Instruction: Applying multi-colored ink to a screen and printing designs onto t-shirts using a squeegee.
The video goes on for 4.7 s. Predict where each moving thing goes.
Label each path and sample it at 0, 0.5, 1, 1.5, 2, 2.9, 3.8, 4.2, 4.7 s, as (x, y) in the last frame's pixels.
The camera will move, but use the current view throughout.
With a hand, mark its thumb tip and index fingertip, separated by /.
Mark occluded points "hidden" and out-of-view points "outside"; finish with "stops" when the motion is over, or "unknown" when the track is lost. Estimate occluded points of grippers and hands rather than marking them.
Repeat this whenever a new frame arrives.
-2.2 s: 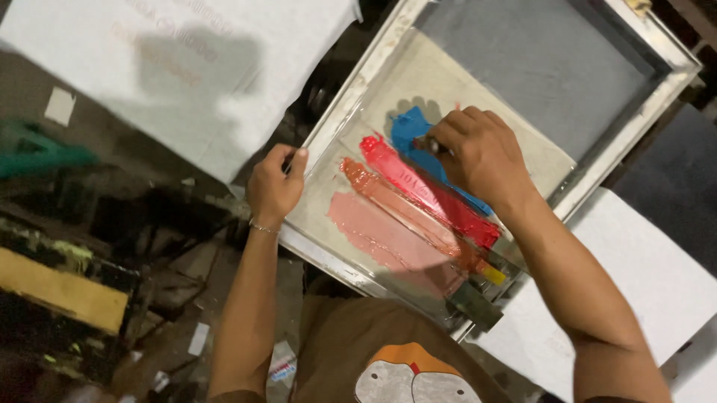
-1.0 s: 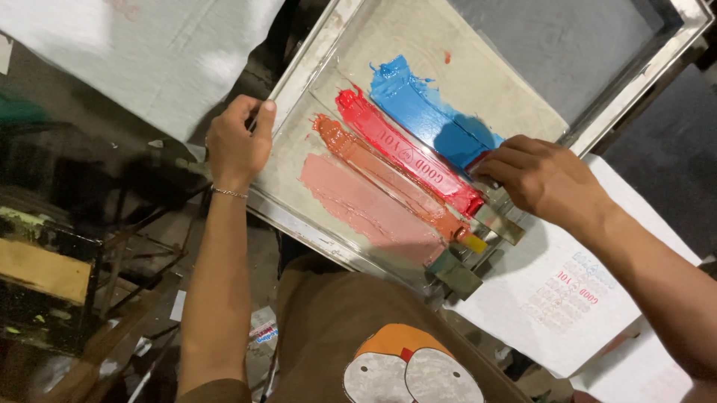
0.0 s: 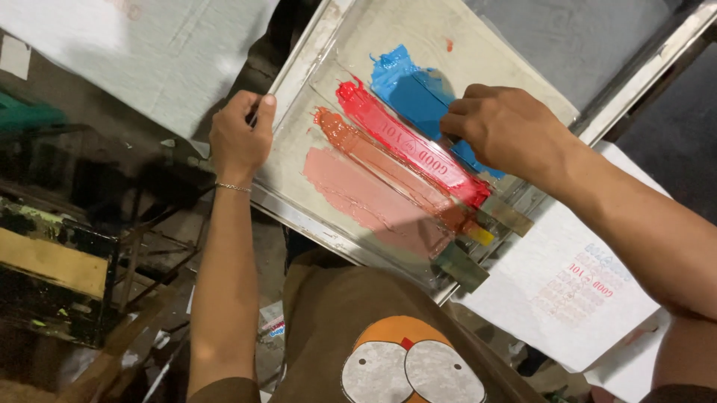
wide squeegee with red blade: (454, 134) (496, 167) (543, 171) (542, 178) stops
narrow wooden squeegee: (506, 215) (506, 215) (506, 215) (511, 215) (486, 179) (372, 126) (427, 162) (389, 143) (461, 188)
left hand: (268, 98)/(266, 109) (270, 94)/(267, 105) (271, 93)/(273, 108) (270, 94)/(271, 111) (265, 94)/(264, 100) (268, 96)/(264, 110) (268, 96)/(264, 110) (266, 96)/(261, 114) (266, 95)/(257, 120)
right hand: (476, 131)/(465, 139) (516, 162)/(505, 167) (537, 172)/(564, 168) (516, 216)/(537, 222) (474, 178)/(491, 182) (387, 118)/(368, 125) (428, 165)/(417, 165) (413, 136)/(391, 144) (485, 187)/(457, 188)

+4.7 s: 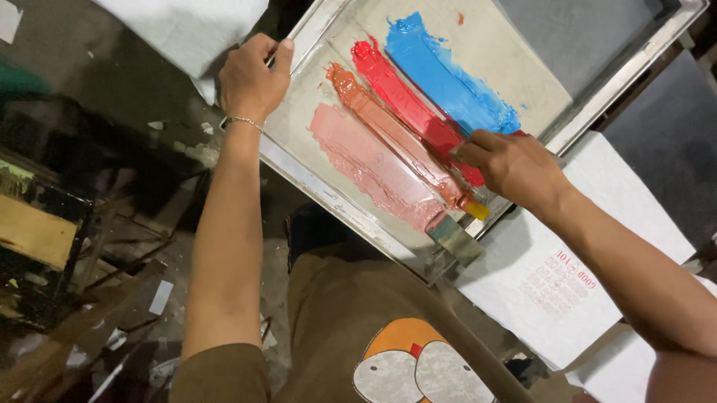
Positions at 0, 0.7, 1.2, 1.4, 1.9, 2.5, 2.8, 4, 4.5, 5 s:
narrow wooden squeegee: (464, 154) (409, 88) (420, 115) (444, 139) (490, 165) (513, 189) stops
small yellow squeegee: (476, 209) (476, 209) (476, 209) (476, 209) (476, 209) (476, 209) (476, 209) (366, 91) (361, 102) (435, 172)
left hand: (284, 43)/(272, 68) (286, 43)/(278, 66) (286, 42)/(279, 65) (286, 41)/(278, 66) (292, 40)/(285, 56) (288, 40)/(280, 59) (288, 39)/(279, 60) (278, 35)/(277, 48) (284, 37)/(279, 49) (282, 38)/(283, 53)
right hand: (488, 153)/(460, 154) (423, 84)/(407, 88) (446, 111)/(422, 119) (453, 132)/(441, 139) (500, 168)/(494, 163) (509, 188)/(529, 193) (514, 204)/(528, 218) (354, 84)/(359, 91) (373, 88)/(376, 111) (444, 172)/(438, 178)

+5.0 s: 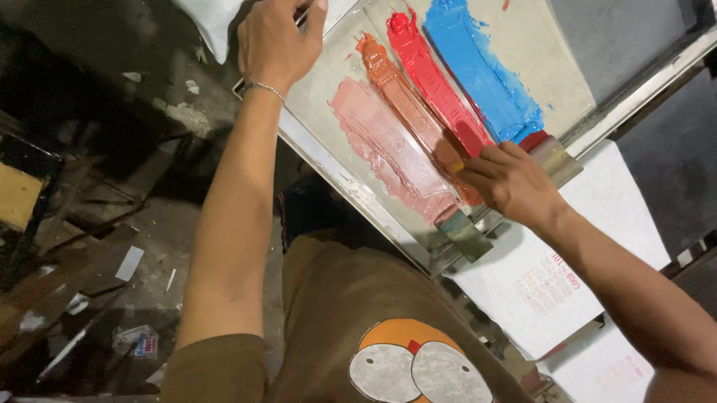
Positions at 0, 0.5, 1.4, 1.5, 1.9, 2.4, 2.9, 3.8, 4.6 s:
small yellow squeegee: (457, 168) (401, 88) (398, 88) (399, 92) (454, 167) (401, 89) (470, 171) (490, 204) (490, 204)
squeegee with green blade: (465, 235) (465, 235) (465, 235) (465, 235) (465, 235) (465, 235) (465, 235) (465, 235) (368, 125)
right hand: (470, 170)/(463, 175) (401, 74)/(411, 90) (420, 63)/(419, 93) (416, 84)/(417, 103) (465, 165)/(467, 176) (410, 68)/(415, 92) (478, 163)/(483, 178) (490, 222)/(512, 230) (375, 117)/(360, 107)

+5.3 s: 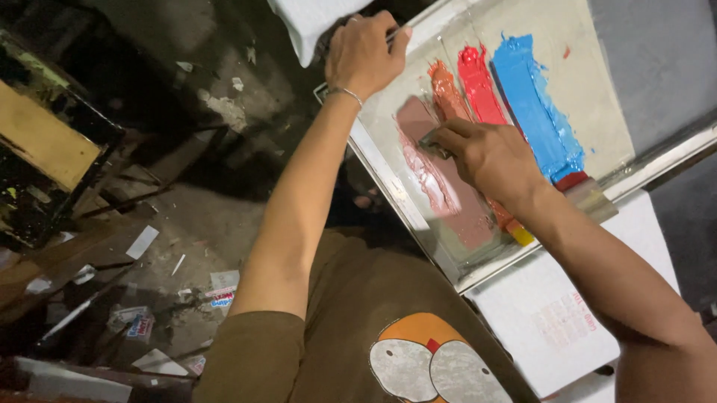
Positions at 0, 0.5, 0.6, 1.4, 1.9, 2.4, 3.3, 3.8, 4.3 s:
squeegee with green blade: (437, 146) (477, 220) (478, 220) (456, 187) (494, 226) (501, 252) (500, 257) (484, 244) (493, 250)
right hand: (467, 143)/(438, 139) (494, 227)/(476, 217) (494, 226)/(477, 218) (487, 190)/(458, 183) (501, 235)/(503, 222) (515, 262)/(513, 256) (516, 259)/(513, 255) (498, 249)/(497, 244) (499, 250)/(507, 249)

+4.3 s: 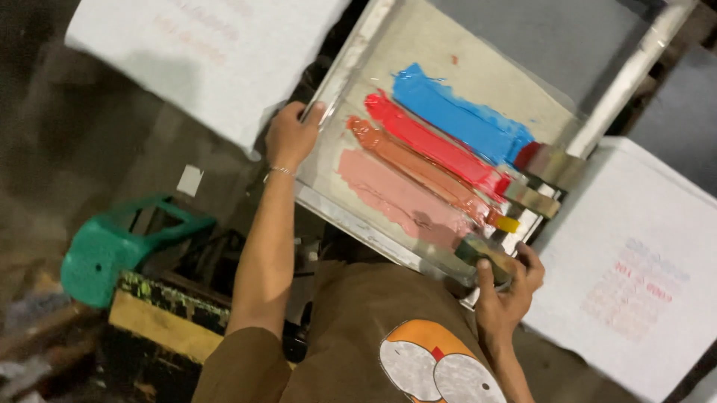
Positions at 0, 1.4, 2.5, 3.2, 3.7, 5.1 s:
small yellow squeegee: (505, 224) (505, 224) (505, 224) (505, 224) (505, 224) (434, 163)
squeegee with green blade: (486, 259) (346, 179) (343, 175) (434, 225) (483, 246) (460, 239)
right hand: (482, 258)/(491, 254) (368, 169)/(359, 180) (361, 166)/(357, 174) (451, 217)/(434, 223) (477, 253)/(496, 240) (428, 162)/(431, 150)

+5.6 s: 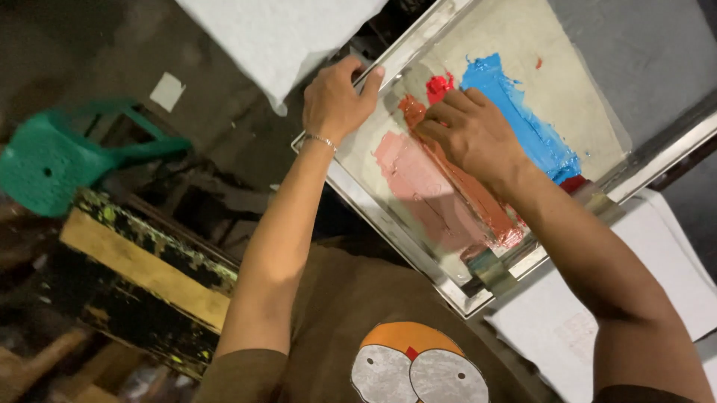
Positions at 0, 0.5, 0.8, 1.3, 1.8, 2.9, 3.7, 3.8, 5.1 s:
small yellow squeegee: (419, 132) (472, 189) (496, 213) (436, 141) (509, 217) (498, 210) (488, 197) (500, 207) (519, 249)
left hand: (379, 69)/(366, 82) (381, 70)/(365, 82) (381, 69)/(362, 82) (382, 71)/(364, 79) (380, 70)/(360, 84) (381, 72)/(362, 85) (382, 71)/(364, 82) (382, 71)/(367, 79) (387, 62)/(373, 68)
right hand: (431, 116)/(426, 129) (490, 185)/(483, 198) (510, 208)/(498, 212) (468, 130)/(467, 157) (511, 209)/(515, 223) (514, 197)/(507, 218) (523, 191)/(509, 210) (539, 209)/(519, 223) (562, 220)/(571, 232)

